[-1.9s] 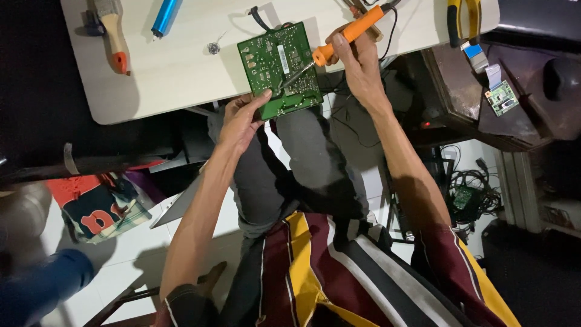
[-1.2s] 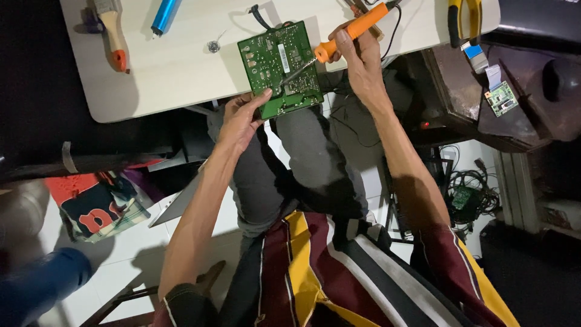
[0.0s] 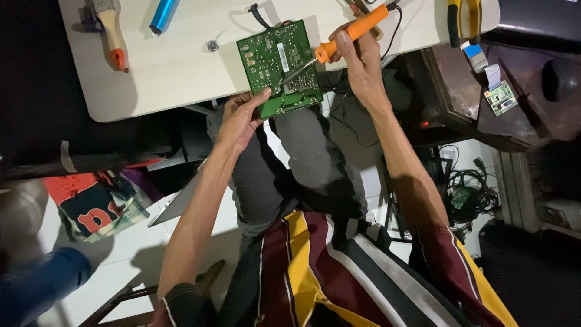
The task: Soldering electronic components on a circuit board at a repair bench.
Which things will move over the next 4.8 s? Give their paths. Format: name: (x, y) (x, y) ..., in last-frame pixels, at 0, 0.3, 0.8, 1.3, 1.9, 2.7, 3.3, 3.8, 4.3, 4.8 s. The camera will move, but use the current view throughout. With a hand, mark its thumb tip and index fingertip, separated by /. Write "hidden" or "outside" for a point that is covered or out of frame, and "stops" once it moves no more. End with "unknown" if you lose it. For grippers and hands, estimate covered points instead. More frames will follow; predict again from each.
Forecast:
left hand: (271, 92)/(259, 100) (271, 91)/(262, 97) (271, 92)/(265, 95) (270, 92)/(262, 98) (271, 92)/(266, 95) (270, 92)/(264, 95) (271, 91)/(262, 100) (270, 91)/(265, 96) (270, 91)/(268, 91) (269, 92)/(265, 95)

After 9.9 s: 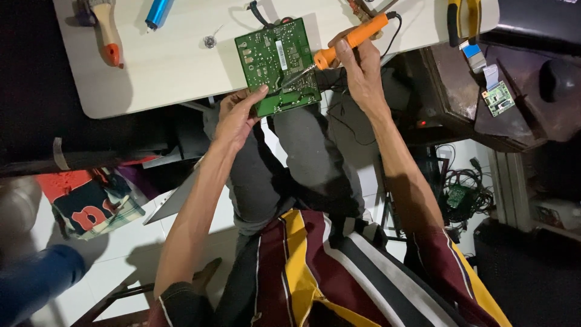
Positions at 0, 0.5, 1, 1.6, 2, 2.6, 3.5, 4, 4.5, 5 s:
orange soldering iron: (337, 51) (352, 48) (381, 58) (400, 73) (403, 80) (364, 71) (346, 65) stops
small coil of solder wire: (209, 42) (209, 42) (209, 42) (209, 42) (200, 49) (243, 98) (250, 89) stops
left hand: (268, 89)/(264, 91) (269, 89)/(258, 96) (268, 90)/(258, 96) (209, 55)/(191, 39) (206, 45)/(203, 40) (247, 102)/(246, 92) (254, 89)/(256, 88) stops
right hand: (341, 45)/(336, 56) (362, 40)/(347, 45) (397, 47)/(381, 54) (425, 65)/(407, 66) (429, 75)/(412, 73) (378, 64)/(365, 67) (351, 59)/(343, 58) stops

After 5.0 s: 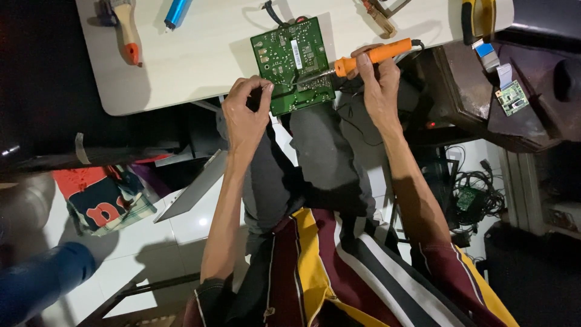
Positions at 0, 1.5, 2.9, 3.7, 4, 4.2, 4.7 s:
small coil of solder wire: (264, 86) (265, 86) (270, 86) (249, 84) (253, 85) stops
left hand: (269, 86)/(271, 87) (270, 87)/(271, 87) (275, 86)/(275, 85) (252, 83)/(252, 79) stops

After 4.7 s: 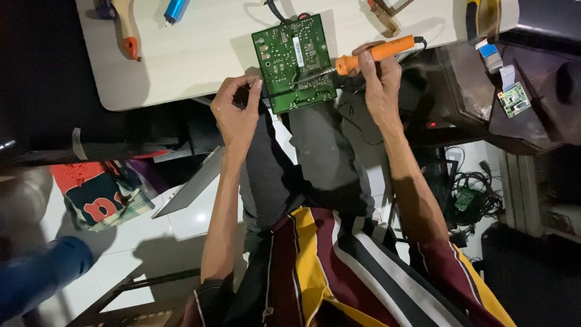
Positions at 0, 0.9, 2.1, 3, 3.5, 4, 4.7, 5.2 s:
small coil of solder wire: (255, 82) (261, 83) (262, 87) (272, 90) (274, 89) (275, 89) (277, 89) (254, 82)
left hand: (257, 82)/(257, 79) (264, 82)/(265, 81) (266, 86)/(267, 85) (275, 92)/(276, 90) (277, 89)/(279, 88) (279, 90)/(279, 90) (280, 89)/(280, 88) (259, 81)/(259, 77)

